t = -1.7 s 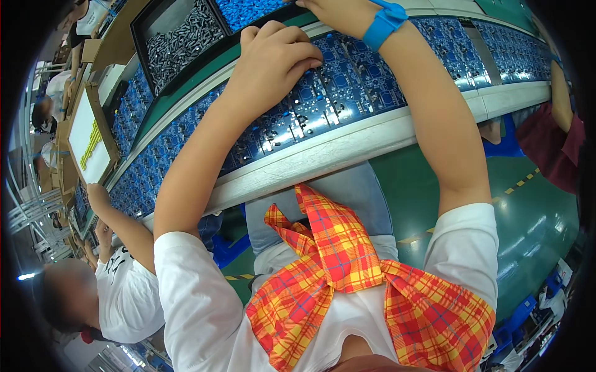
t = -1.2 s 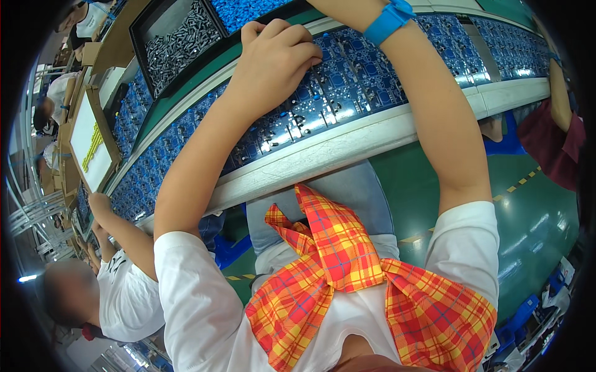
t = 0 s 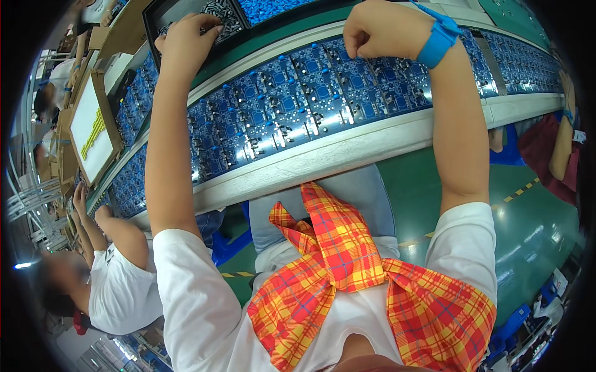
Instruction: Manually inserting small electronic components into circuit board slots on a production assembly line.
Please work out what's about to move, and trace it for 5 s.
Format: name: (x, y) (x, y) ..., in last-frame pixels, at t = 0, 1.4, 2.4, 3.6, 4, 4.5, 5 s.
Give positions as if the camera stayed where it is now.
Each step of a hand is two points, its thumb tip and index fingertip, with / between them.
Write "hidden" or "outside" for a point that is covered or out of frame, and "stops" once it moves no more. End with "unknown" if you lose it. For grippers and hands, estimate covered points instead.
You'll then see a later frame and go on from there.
left hand: (216, 27)/(215, 23) (260, 70)/(264, 65) (333, 7)/(341, 3) (350, 159)/(357, 151) (345, 154)/(348, 142) (306, 151)/(308, 140) (276, 119)/(279, 105)
right hand: (365, 54)/(358, 50) (360, 55)/(358, 53) (362, 52)/(350, 46) (342, 62)/(337, 60) (340, 50)/(333, 49) (345, 57)/(341, 51) (338, 60)/(332, 56)

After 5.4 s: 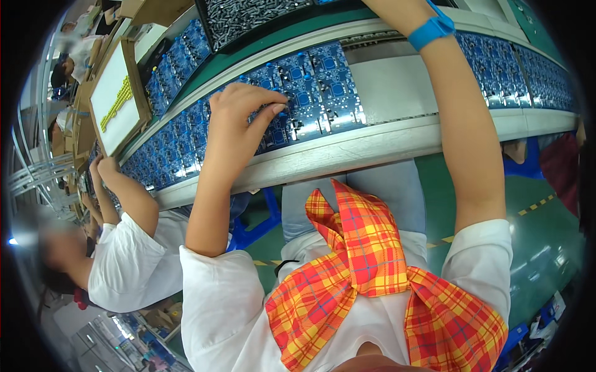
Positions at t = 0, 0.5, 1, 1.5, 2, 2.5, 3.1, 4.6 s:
small blue component: hidden hidden hidden (328, 6) (310, 83) (319, 97) (318, 100) hidden
small black capacitor: hidden hidden hidden hidden hidden hidden (273, 66) (285, 116)
left hand: (277, 109)/(281, 101) (287, 104)/(292, 100) (286, 103)/(289, 99) (298, 108)/(298, 103) (268, 16)/(265, 13) (262, 4)/(258, 3) (266, 71)/(271, 61) (276, 123)/(282, 112)
right hand: outside outside outside (333, 10)/(327, 4) (318, 86)/(312, 80) (327, 96)/(323, 93) (328, 98)/(324, 97) outside

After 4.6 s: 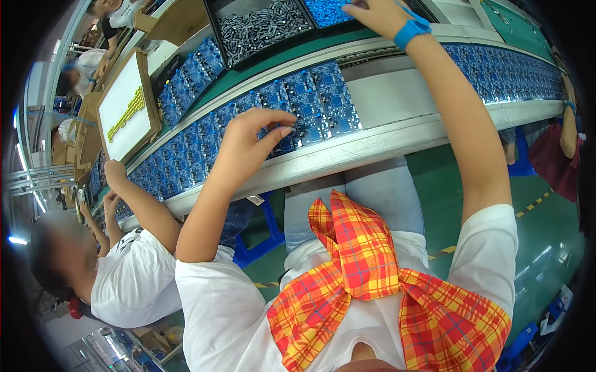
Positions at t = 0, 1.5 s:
left hand: (285, 132)/(290, 122) (290, 96)/(298, 91)
right hand: (348, 9)/(354, 10) (360, 4)/(359, 3)

